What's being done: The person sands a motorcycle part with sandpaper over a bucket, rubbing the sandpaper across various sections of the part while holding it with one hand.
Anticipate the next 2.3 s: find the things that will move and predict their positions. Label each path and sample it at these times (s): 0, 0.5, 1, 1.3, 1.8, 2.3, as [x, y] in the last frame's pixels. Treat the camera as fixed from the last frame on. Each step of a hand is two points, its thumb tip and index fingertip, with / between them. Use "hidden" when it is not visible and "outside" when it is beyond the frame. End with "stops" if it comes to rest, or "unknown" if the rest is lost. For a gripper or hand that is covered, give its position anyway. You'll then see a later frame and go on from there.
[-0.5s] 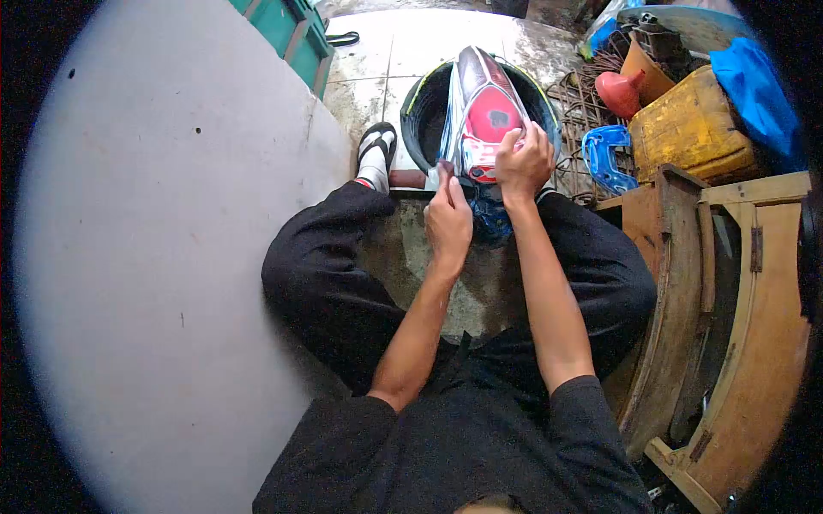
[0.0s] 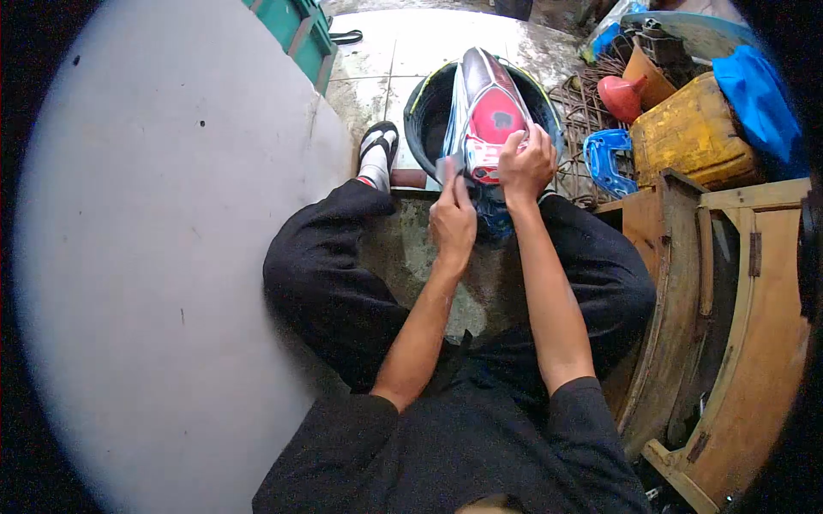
left hand: [460, 181]/[450, 168] [454, 173]/[447, 160] [444, 172]/[442, 167] [436, 167]/[448, 188] [449, 171]/[447, 169] [439, 171]/[437, 160]

